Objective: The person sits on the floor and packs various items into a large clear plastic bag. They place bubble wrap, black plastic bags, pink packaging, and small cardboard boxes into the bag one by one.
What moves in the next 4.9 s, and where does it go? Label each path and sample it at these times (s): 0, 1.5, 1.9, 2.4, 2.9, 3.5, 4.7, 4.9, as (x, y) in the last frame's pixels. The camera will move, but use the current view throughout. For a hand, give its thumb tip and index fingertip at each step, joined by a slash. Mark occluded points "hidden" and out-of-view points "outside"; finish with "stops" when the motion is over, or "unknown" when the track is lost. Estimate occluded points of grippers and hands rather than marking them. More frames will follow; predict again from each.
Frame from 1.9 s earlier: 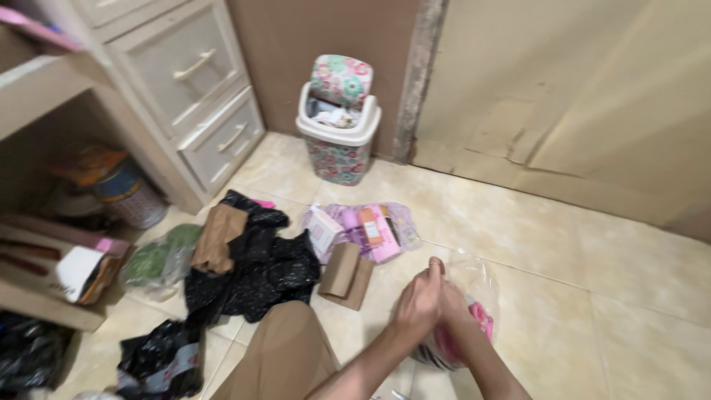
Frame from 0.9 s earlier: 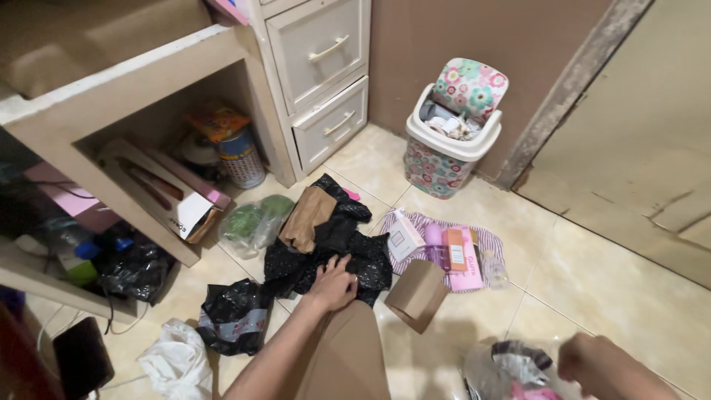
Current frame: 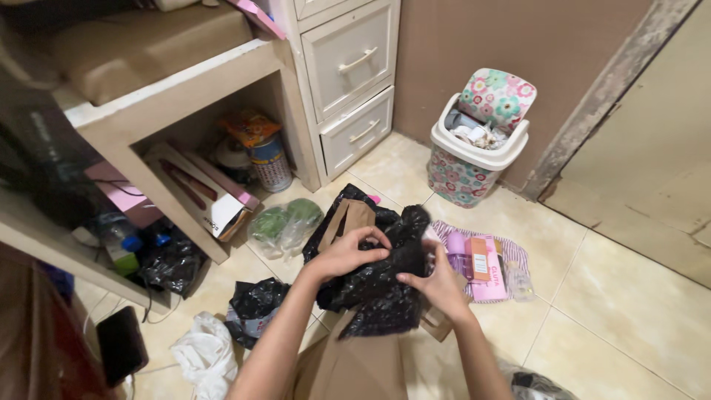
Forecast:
large clear plastic bag: (535, 386) (535, 386) (535, 386) (535, 386) (535, 386) outside outside outside
black bubble wrap sheet: (383, 278) (457, 296) (451, 277) (503, 308) (570, 319) (663, 340) (617, 380) (624, 397)
left hand: (383, 254)/(383, 247) (441, 300)/(436, 255) (424, 281)/(426, 256) (503, 312)/(473, 284) (533, 334)/(524, 296) outside (575, 330)/(573, 318) (569, 335)/(572, 326)
right hand: (395, 276)/(421, 241) (498, 291)/(497, 269) (444, 338)/(482, 288) (502, 330)/(524, 316) (564, 333)/(595, 323) (677, 356)/(697, 347) outside/(616, 398) outside/(613, 393)

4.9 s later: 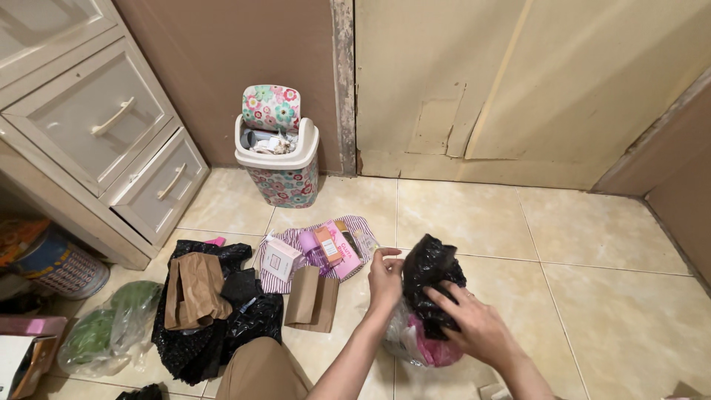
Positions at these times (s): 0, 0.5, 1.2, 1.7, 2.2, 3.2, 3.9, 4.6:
large clear plastic bag: (420, 331) (421, 329) (416, 328) (409, 309) (406, 314) (389, 298) (368, 282) (381, 292)
black bubble wrap sheet: (432, 283) (469, 257) (426, 302) (417, 294) (414, 300) (398, 277) (394, 292) (394, 292)
left hand: (398, 262)/(397, 253) (418, 277)/(415, 271) (415, 274)/(422, 274) (407, 264)/(415, 265) (406, 258)/(405, 262) (380, 250)/(382, 253) (367, 281)/(373, 275) (378, 304)/(378, 278)
right hand: (444, 329)/(426, 286) (447, 302)/(475, 278) (422, 326)/(421, 315) (403, 320)/(398, 313) (416, 321)/(401, 294) (407, 293)/(411, 290) (254, 321)/(249, 312) (267, 299)/(259, 282)

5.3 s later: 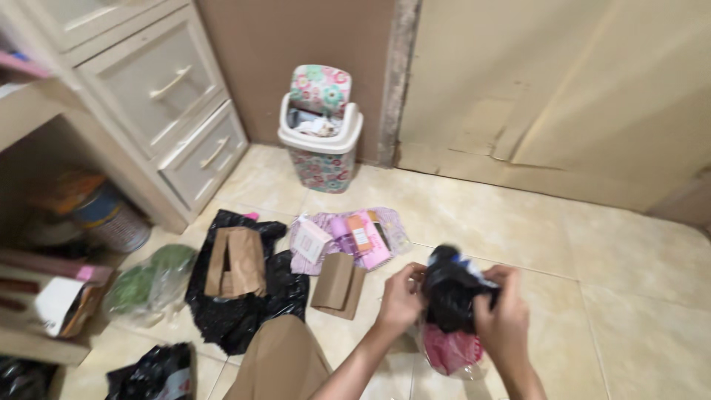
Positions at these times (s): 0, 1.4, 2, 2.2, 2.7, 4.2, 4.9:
large clear plastic bag: (452, 339) (450, 307) (435, 310) (435, 305) (426, 302) (446, 318) (446, 318)
small black plastic bag: (455, 289) (447, 290) (442, 303) (441, 294) stops
large black bubble wrap sheet: (228, 298) (228, 298) (228, 298) (228, 298) (229, 291) (380, 285) (380, 336)
left hand: (430, 288)/(428, 273) (428, 254)/(435, 259) (431, 251)/(427, 253) (392, 254)/(394, 246) (241, 331)/(215, 311) (344, 281)/(347, 269) (363, 336)/(362, 283)
right hand: (480, 290)/(485, 269) (422, 308)/(420, 292) (436, 291)/(422, 283) (446, 288)/(439, 280) (450, 259)/(450, 254) (426, 275)/(405, 226) (391, 382)/(401, 337)

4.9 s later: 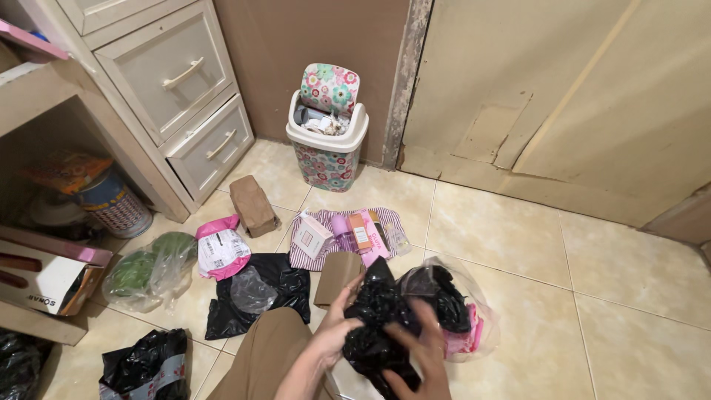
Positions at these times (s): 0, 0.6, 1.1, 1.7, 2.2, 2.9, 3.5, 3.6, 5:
large clear plastic bag: (450, 311) (450, 311) (450, 311) (445, 313) (435, 299) (423, 297) (420, 300) (428, 301) (439, 288)
large black bubble wrap sheet: (380, 326) (405, 344) (438, 351) (481, 288) (458, 252) (444, 256) (427, 274) (431, 277) (424, 274)
left hand: (363, 326)/(364, 275) (372, 347)/(386, 333) (438, 356)/(423, 305) (457, 263)/(444, 248) (419, 244)/(432, 220) (423, 234)/(419, 231) (432, 230)/(423, 237) (435, 235)/(419, 231) (437, 231)/(439, 226)
right hand: (388, 372)/(400, 329) (405, 362)/(434, 322) (447, 378)/(455, 355) (459, 306)/(495, 293) (460, 273)/(475, 249) (453, 284)/(452, 247) (437, 289)/(434, 275) (435, 289)/(432, 277) (422, 292)/(416, 279)

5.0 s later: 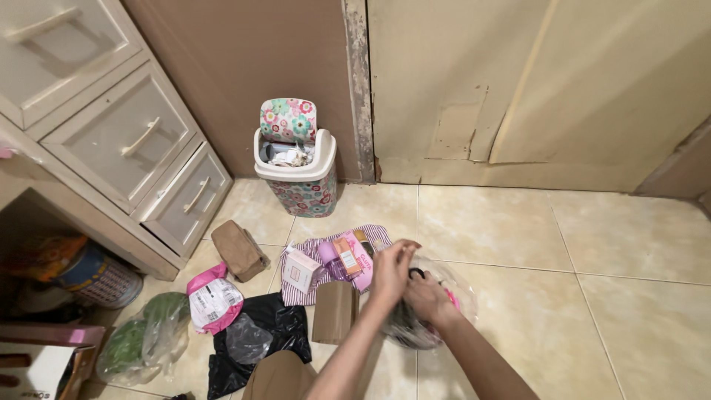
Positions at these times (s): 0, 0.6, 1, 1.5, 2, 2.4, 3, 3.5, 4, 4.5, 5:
large clear plastic bag: (424, 308) (411, 310) (400, 303) (411, 304) (404, 307) (412, 305) (412, 305) (412, 305) (418, 302) (429, 312) (419, 308)
large black bubble wrap sheet: (414, 289) (407, 299) (394, 295) (415, 302) stops
clear bubble wrap piece: (248, 339) (248, 339) (248, 339) (248, 339) (239, 329) (298, 330) (372, 333) (466, 285) hidden hidden hidden
left hand: (413, 247)/(415, 241) (393, 264)/(398, 261) (379, 254)/(382, 253) (246, 340)/(243, 331) (236, 358)/(242, 344) (276, 318)/(286, 319) (369, 334)/(363, 322) (400, 286)/(388, 277) (408, 254)/(418, 243) (416, 270)/(430, 251) (396, 251)/(414, 236)
right hand: (418, 306)/(410, 294) (414, 305)/(405, 285) (409, 304)/(402, 285) (432, 278)/(424, 260) (420, 288)/(422, 282) (353, 327)/(347, 270) (377, 343)/(381, 309) (465, 301)/(471, 286) (409, 292)/(417, 274) (416, 280)/(421, 282) (405, 294)/(413, 288)

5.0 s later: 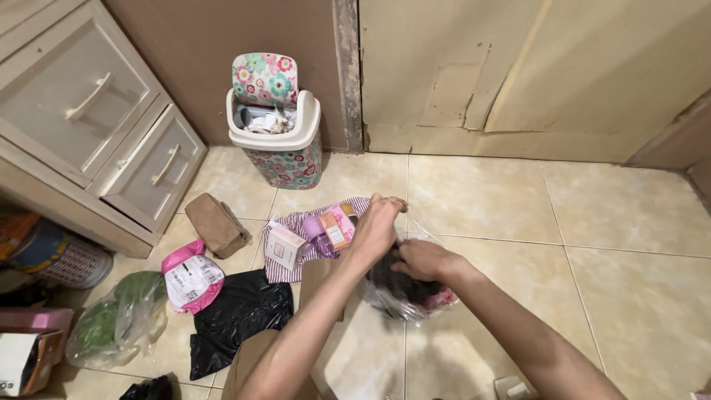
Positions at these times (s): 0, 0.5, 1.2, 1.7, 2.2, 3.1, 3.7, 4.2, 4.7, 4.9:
large clear plastic bag: (409, 280) (408, 272) (393, 279) (407, 289) (407, 289) (407, 289) (407, 289) (407, 289) (397, 283) (396, 280)
black bag with grey tape: (148, 390) (148, 390) outside (146, 393) (233, 283) (429, 217) (471, 237) (446, 275) (437, 296) (410, 266)
left hand: (385, 223)/(404, 207) (359, 231)/(364, 212) (179, 397)/(143, 379) (184, 392)/(162, 366) (278, 317)/(277, 282) (401, 227)/(404, 186) (437, 220)/(418, 206) (440, 268)/(439, 232) (389, 249)/(372, 231) (386, 250)/(381, 235)
right hand: (394, 266)/(402, 259) (389, 259)/(394, 253) (355, 271)/(354, 257) (286, 334)/(283, 322) (280, 294)/(289, 277) (444, 246)/(451, 205) (451, 246)/(466, 221) (445, 283)/(450, 256) (436, 290)/(428, 261) (418, 275)/(407, 251)

